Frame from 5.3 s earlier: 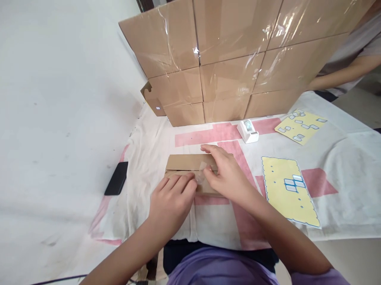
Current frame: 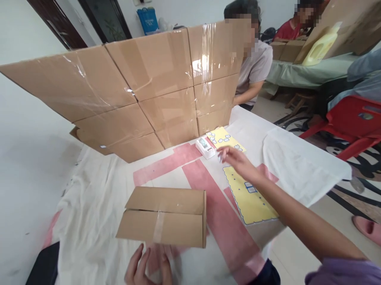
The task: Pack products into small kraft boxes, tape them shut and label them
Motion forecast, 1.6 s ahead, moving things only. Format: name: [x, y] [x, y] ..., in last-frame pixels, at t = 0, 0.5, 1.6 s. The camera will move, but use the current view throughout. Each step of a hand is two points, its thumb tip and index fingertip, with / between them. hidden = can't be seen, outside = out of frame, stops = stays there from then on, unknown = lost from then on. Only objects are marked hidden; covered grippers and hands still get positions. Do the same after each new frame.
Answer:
small kraft box: [165, 216] [165, 216] [162, 225]
clear tape strip: [159, 224] [159, 224] [146, 227]
small blue-edged label sticker: [219, 153] [209, 219] [200, 241]
left hand: [162, 249]/[149, 248] [156, 266]/[135, 266] [196, 245]/[165, 243]
right hand: [220, 154]/[222, 157] [208, 218]/[212, 215] [201, 246]/[193, 214]

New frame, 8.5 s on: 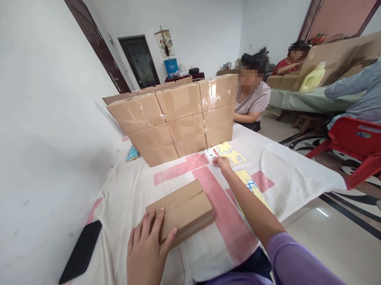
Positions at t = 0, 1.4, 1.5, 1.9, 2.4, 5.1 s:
small kraft box: [181, 212] [182, 212] [181, 211] [183, 217] [183, 218] [170, 208]
left hand: [170, 228]/[161, 210] [171, 225]/[162, 210] [171, 224]/[162, 209] [172, 223]/[163, 208] [173, 224]/[164, 209] [217, 281]/[218, 267]

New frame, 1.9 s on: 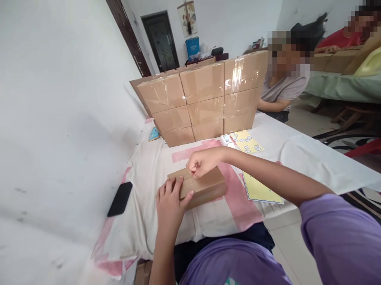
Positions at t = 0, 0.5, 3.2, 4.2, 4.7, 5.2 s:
small kraft box: [198, 187] [198, 188] [188, 178] [191, 172] [194, 175] [193, 174]
left hand: [188, 191]/[182, 179] [189, 191]/[182, 179] [222, 242]/[223, 234] [175, 182]/[177, 171] [182, 189]/[181, 175] [182, 189]/[180, 175]
right hand: [198, 177]/[203, 167] [194, 181]/[194, 174] [194, 180]/[199, 178] unknown

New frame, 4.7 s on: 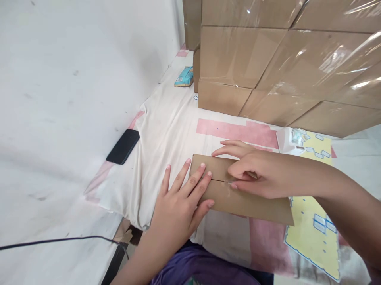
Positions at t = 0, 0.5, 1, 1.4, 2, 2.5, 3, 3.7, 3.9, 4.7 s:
small kraft box: [238, 190] [237, 191] [238, 190] [236, 189] [236, 190] [236, 189] [238, 188] [236, 202] [237, 203] [236, 211]
clear tape strip: [229, 188] [228, 188] [227, 189] [233, 200] [225, 189] [225, 188] [232, 183] [233, 188] [235, 188] [234, 192]
left hand: [206, 197]/[212, 174] [206, 197]/[211, 174] [208, 196]/[212, 174] [207, 196]/[211, 174] [207, 196]/[211, 174] [208, 197]/[212, 176] [207, 195]/[212, 175] [233, 213]/[252, 203] [232, 212]/[252, 206] [229, 212]/[251, 218]
right hand: [234, 189]/[260, 189] [242, 203]/[268, 205] [234, 192]/[257, 193] [245, 204]/[267, 212] [236, 190]/[255, 200] [229, 190]/[252, 180] [230, 174]/[241, 160] [242, 163]/[250, 171] [245, 162]/[250, 168] [271, 193]/[271, 186]

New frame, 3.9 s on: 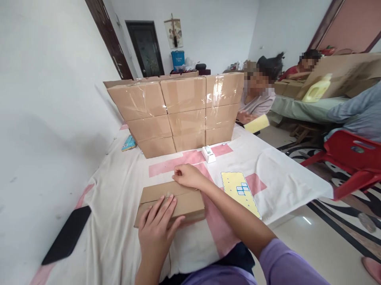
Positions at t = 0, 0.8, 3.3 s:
left hand: [177, 213]/[177, 198] [177, 216]/[177, 204] [127, 185]/[128, 184]
right hand: [175, 178]/[179, 179] [185, 185]/[185, 182] [178, 147]/[176, 141]

